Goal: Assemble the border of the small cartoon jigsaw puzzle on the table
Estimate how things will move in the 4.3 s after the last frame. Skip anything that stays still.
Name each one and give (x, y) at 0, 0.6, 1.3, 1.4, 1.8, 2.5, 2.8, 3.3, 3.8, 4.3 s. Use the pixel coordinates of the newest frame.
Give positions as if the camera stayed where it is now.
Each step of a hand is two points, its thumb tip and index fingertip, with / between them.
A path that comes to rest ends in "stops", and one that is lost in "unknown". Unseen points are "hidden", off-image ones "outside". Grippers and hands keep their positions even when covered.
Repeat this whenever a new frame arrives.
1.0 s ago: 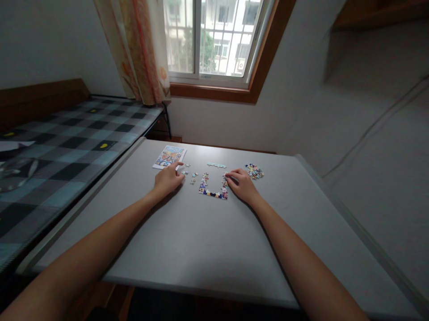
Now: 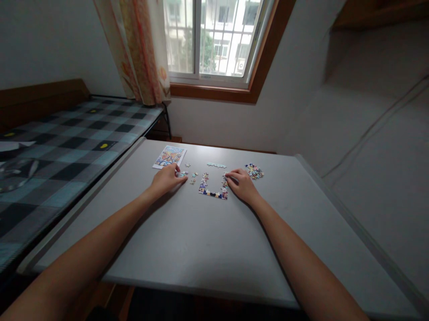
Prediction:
pale green puzzle piece: (181, 175) (182, 177) (181, 178) (182, 178) (194, 177) (228, 165) (227, 167) stops
left hand: (186, 178)/(180, 174) (183, 180)/(179, 179) (180, 181)/(180, 179) (180, 182)/(180, 180) (192, 179)/(191, 178) (194, 175)/(197, 176) stops
right hand: (228, 179)/(224, 177) (228, 179)/(224, 177) (228, 179)/(224, 177) (228, 178)/(224, 177) (198, 175)/(195, 172) (225, 162)/(226, 161) (227, 165)/(226, 166) (226, 166)/(224, 167) stops

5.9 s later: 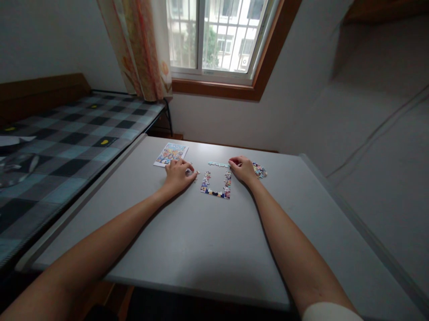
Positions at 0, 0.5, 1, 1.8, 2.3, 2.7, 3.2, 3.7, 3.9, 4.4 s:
green and white puzzle piece: (197, 173) (197, 173) (208, 167) (229, 169) stops
left hand: (197, 173)/(193, 172) (195, 175)/(195, 174) (202, 176)/(203, 170) (211, 214)/(224, 196) stops
right hand: (230, 162)/(229, 163) (216, 163)/(214, 163) (210, 168)/(209, 168) (230, 169)/(229, 169) stops

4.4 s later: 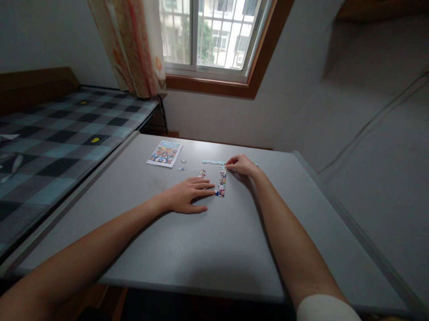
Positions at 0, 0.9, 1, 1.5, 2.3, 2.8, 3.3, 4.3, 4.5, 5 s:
left hand: (205, 210)/(219, 194) (205, 210)/(218, 194) (205, 210)/(218, 194) (206, 209)/(218, 194) (205, 209)/(218, 194) (205, 209)/(218, 194) (205, 208)/(218, 194) (202, 189)/(207, 180) (201, 186)/(204, 180) (176, 164)/(181, 159)

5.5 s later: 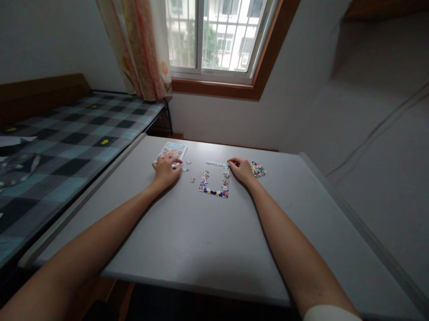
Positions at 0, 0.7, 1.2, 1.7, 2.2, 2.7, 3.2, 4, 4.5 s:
blue and white puzzle piece: (186, 169) (186, 168) (186, 168) (188, 169) (194, 168) (199, 170) (212, 163) stops
left hand: (179, 166)/(181, 164) (186, 170)/(183, 169) (186, 169)/(183, 169) (187, 170)/(185, 170) (192, 169)/(189, 167) (198, 170)/(193, 168) (193, 168)/(192, 168) (201, 180)/(203, 177) (203, 186)/(205, 177)
right hand: (230, 162)/(226, 163) (230, 163)/(226, 163) (230, 162)/(226, 163) (229, 162)/(226, 164) (224, 159)/(219, 159) (199, 170)/(198, 171) (211, 164)/(210, 161) (212, 165)/(212, 165) (214, 163)/(212, 161)

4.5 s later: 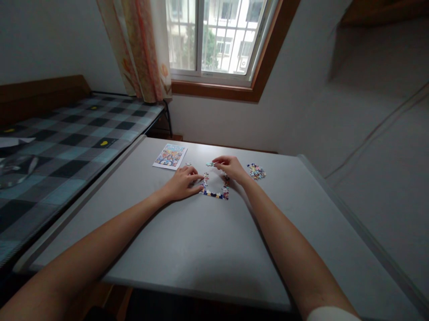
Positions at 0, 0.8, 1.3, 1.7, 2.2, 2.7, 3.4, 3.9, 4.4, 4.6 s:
blue and white puzzle piece: (212, 164) (215, 163) (215, 164) (215, 164) (214, 164) (213, 165) (212, 172) (212, 176) (214, 180) (214, 180)
left hand: (203, 188)/(205, 180) (203, 189)/(206, 180) (203, 188)/(206, 180) (203, 189)/(206, 180) (203, 188)/(205, 180) (194, 174)/(194, 170) (193, 177)/(193, 169) (181, 169)/(184, 164) stops
right hand: (214, 165)/(212, 163) (216, 164)/(213, 161) (216, 165)/(212, 164) (215, 164)/(211, 160) (213, 164)/(217, 162) (214, 166)/(216, 165) (216, 173)/(215, 172) (215, 177)/(215, 177) (217, 181)/(216, 181) (218, 181)/(217, 181)

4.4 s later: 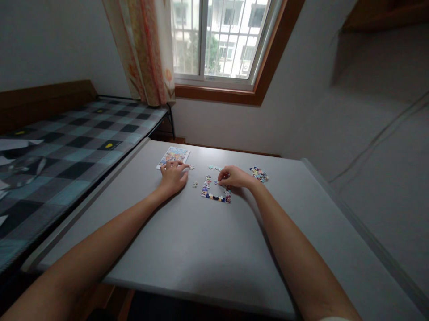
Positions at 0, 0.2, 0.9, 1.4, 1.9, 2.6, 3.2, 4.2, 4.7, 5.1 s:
left hand: (186, 172)/(189, 167) (184, 173)/(189, 168) (192, 187)/(194, 183) (195, 186)/(192, 182) (190, 184)/(192, 179) (192, 182)/(192, 180) (193, 181)/(192, 181) (192, 176)/(191, 168) (187, 175)/(192, 172) (194, 181)/(193, 166)
right hand: (220, 184)/(219, 184) (220, 184)/(220, 184) (225, 179)/(224, 178) (225, 179)/(224, 179) (225, 179)/(223, 178) (222, 181)/(221, 180) (219, 179)/(218, 179) (218, 178)/(216, 178) (217, 178)/(216, 178) (198, 175)/(199, 173)

